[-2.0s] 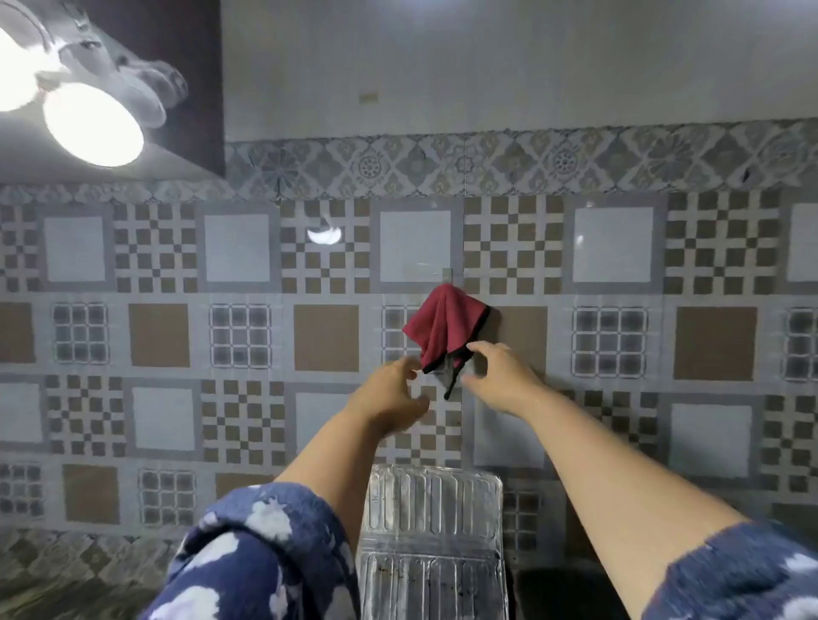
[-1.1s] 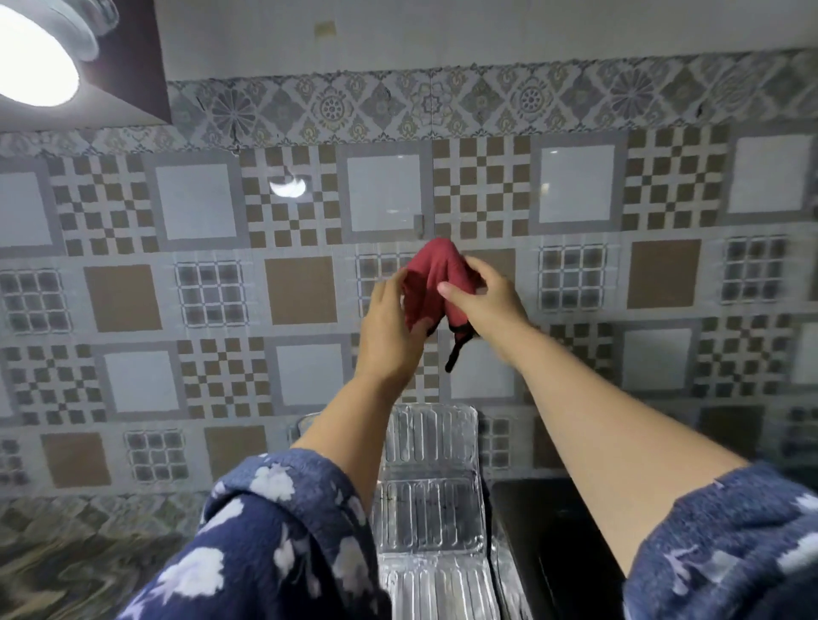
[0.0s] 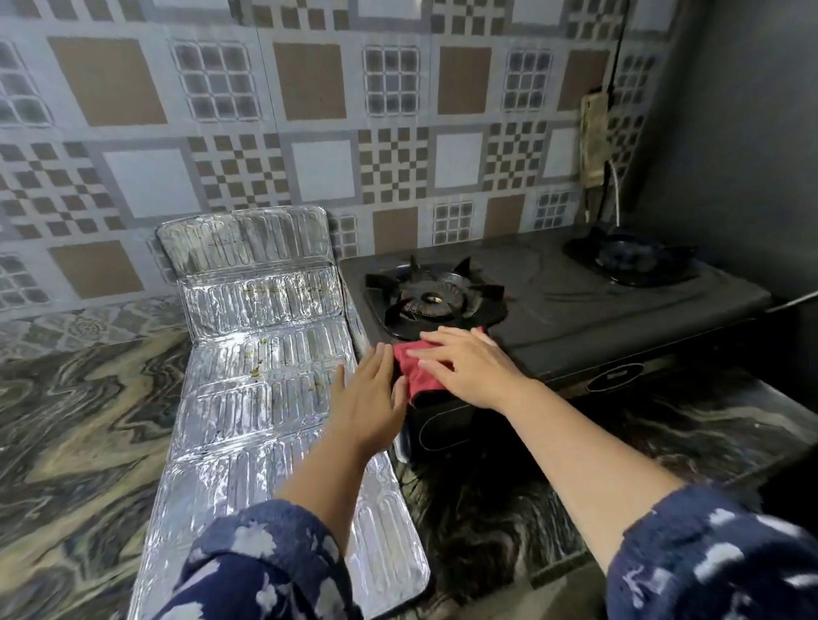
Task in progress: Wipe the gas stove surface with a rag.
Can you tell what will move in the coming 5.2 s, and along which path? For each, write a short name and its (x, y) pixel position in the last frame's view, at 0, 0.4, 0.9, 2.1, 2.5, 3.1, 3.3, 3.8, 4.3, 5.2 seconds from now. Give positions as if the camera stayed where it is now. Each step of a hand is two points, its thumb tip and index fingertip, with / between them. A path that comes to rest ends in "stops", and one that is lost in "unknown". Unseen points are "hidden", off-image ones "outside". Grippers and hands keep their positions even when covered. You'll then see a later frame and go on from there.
red rag with black trim: (432, 362) (459, 353) (469, 349) (678, 298) (729, 284) (713, 293) (670, 296) (560, 288) (544, 269) (526, 237)
left hand: (401, 372)/(388, 336) (412, 365)/(393, 342) (417, 366)/(395, 352) (619, 310)/(610, 303) (628, 307)/(610, 303) (635, 315)/(610, 306) (624, 314)/(615, 301) (526, 304)/(509, 293) (523, 303)/(505, 294) (545, 276)/(516, 258)
right hand: (420, 357)/(405, 345) (437, 364)/(422, 344) (438, 363)/(425, 339) (653, 300)/(644, 286) (698, 281)/(705, 269) (677, 291)/(681, 276) (634, 298)/(632, 281) (528, 297)/(525, 276) (517, 277)/(515, 261) (502, 245)/(497, 232)

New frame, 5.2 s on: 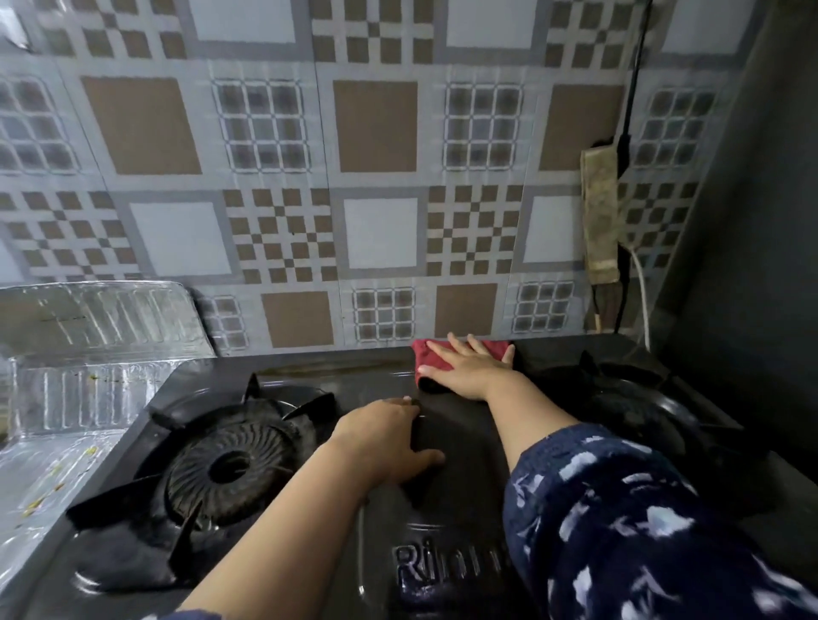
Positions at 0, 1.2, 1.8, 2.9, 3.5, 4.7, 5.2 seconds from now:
red rag with black trim: (460, 359) (538, 343) (603, 341) (403, 386) (349, 359) (275, 351) (273, 362)
left hand: (446, 451)/(423, 400) (493, 441)/(447, 380) (501, 439)/(447, 380) (345, 407)/(344, 379) (292, 405)/(290, 375) (284, 414)/(244, 388) (184, 419)/(155, 380)
right hand: (417, 368)/(429, 341) (545, 354)/(533, 330) (606, 355)/(597, 334) (394, 397)/(376, 370) (305, 374)/(310, 344) (267, 350)/(261, 343) (261, 376)/(259, 350)

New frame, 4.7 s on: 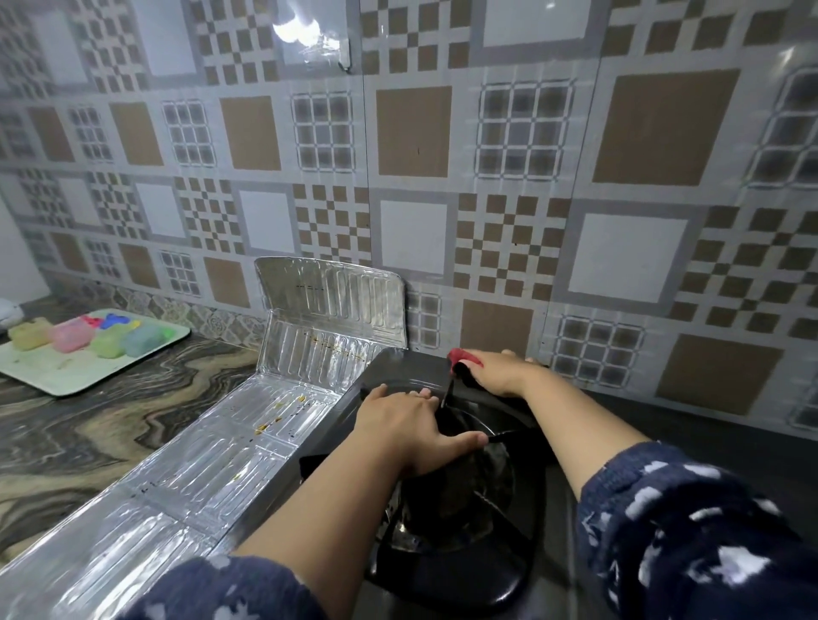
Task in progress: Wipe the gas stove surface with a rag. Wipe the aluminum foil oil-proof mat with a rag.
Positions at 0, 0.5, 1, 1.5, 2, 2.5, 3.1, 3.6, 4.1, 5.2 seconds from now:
red rag with black trim: (469, 359) (466, 371) (409, 363) (421, 339) (386, 329) (106, 494) outside outside outside (139, 586)
ribbed aluminum foil mat: (249, 437) (249, 437) (249, 437) (249, 437) (249, 437) (249, 437) (241, 456) (254, 459) (236, 469) (264, 451)
left hand: (485, 435)/(441, 390) (394, 405)/(372, 359) (375, 441)/(360, 412) (379, 440)/(361, 402) (343, 427)/(341, 394) (34, 576)/(60, 506) outside outside outside outside
right hand: (463, 357)/(455, 348) (454, 382)/(452, 354) (389, 379)/(394, 341) (408, 340)/(411, 333) (345, 308)/(355, 296) (33, 476)/(74, 446) outside outside/(23, 603) outside (112, 564)/(143, 534)

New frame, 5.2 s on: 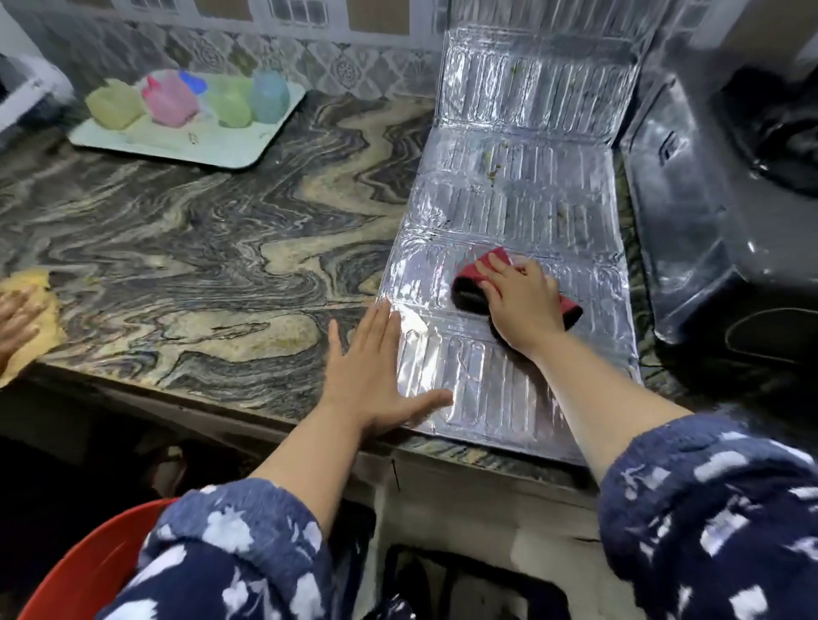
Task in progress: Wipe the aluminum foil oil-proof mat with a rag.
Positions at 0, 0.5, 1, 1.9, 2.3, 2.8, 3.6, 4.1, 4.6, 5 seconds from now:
red rag with black trim: (511, 291) (549, 368) (552, 273) (451, 335) (441, 264) (518, 312) (513, 225) (478, 279) (455, 302) (437, 244)
ribbed aluminum foil mat: (518, 192) (516, 192) (517, 187) (516, 206) (515, 209) (510, 210) (501, 221) (505, 240) (495, 253) (499, 262)
left hand: (452, 390)/(395, 304) (469, 369)/(426, 300) (473, 370)/(431, 299) (444, 383)/(378, 307) (441, 381)/(375, 304) (447, 299)/(410, 252) (446, 288)/(413, 237) (433, 322)/(401, 268) (425, 331)/(380, 270) (425, 332)/(379, 267)
right hand: (483, 279)/(476, 261) (527, 391)/(518, 334) (526, 271)/(527, 240) (425, 348)/(401, 314) (417, 259)/(416, 229) (488, 325)/(479, 287) (483, 217)/(495, 191) (451, 284)/(443, 252) (428, 318)/(409, 283) (408, 247)/(399, 220)

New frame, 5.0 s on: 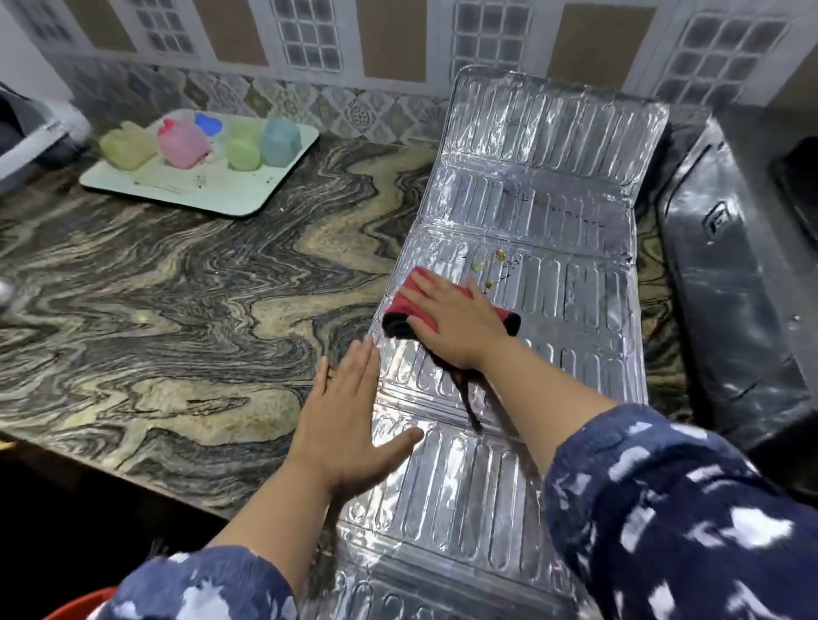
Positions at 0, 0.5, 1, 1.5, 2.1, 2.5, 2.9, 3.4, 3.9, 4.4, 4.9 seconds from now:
red rag with black trim: (442, 312) (493, 343) (485, 408) (437, 343) (531, 318) (552, 368) (552, 407) (562, 340) (582, 297) (579, 251) (501, 263)
ribbed aluminum foil mat: (514, 326) (512, 349) (513, 377) (511, 369) (504, 361) (506, 382) (506, 381) (493, 371) (491, 367) (480, 370) (483, 371)
left hand: (420, 424)/(374, 340) (423, 455)/(375, 367) (423, 488)/(371, 390) (438, 432)/(383, 358) (438, 435)/(383, 354) (428, 462)/(387, 372) (454, 424)/(416, 347) (475, 337)/(454, 282) (461, 297)/(427, 239) (460, 300)/(428, 241) (459, 307)/(429, 243)
right hand: (410, 315)/(402, 282) (457, 345)/(453, 305) (447, 415)/(428, 373) (401, 345)/(383, 313) (497, 303)/(503, 270) (514, 358)/(516, 317) (515, 415)/(505, 359) (521, 334)/(527, 296) (547, 269)/(581, 244) (553, 228)/(581, 213) (473, 249)/(480, 224)

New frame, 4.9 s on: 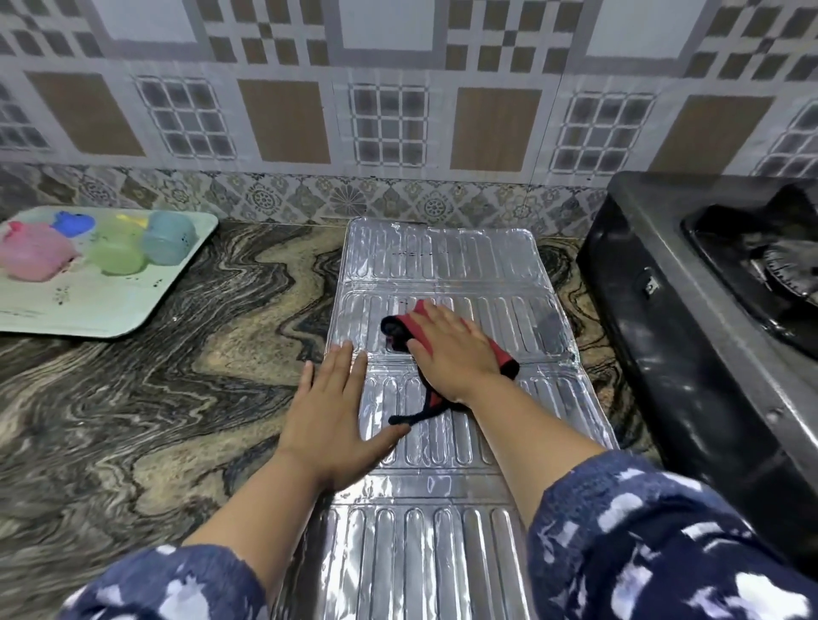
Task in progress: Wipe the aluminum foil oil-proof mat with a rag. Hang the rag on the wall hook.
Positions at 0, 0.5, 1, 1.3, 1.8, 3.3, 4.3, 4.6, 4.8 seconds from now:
red rag with black trim: (444, 346) (437, 383) (425, 316) (413, 315) (410, 272) (513, 361) (533, 317) (578, 150) outside
ribbed aluminum foil mat: (447, 486) (446, 526) (437, 512) (442, 492) (440, 445) (456, 513) (473, 510) stops
left hand: (407, 418)/(361, 340) (377, 415)/(330, 340) (375, 414)/(330, 340) (384, 366)/(350, 313) (399, 365)/(356, 309) (444, 341)/(407, 300) (477, 298)/(503, 275) (563, 119)/(561, 4) outside
right hand: (410, 337)/(414, 306) (403, 385)/(396, 346) (399, 307)/(398, 284) (393, 316)/(377, 293) (382, 274)/(384, 248) (492, 365)/(483, 328) (571, 287)/(540, 283) (638, 62)/(587, 56) outside

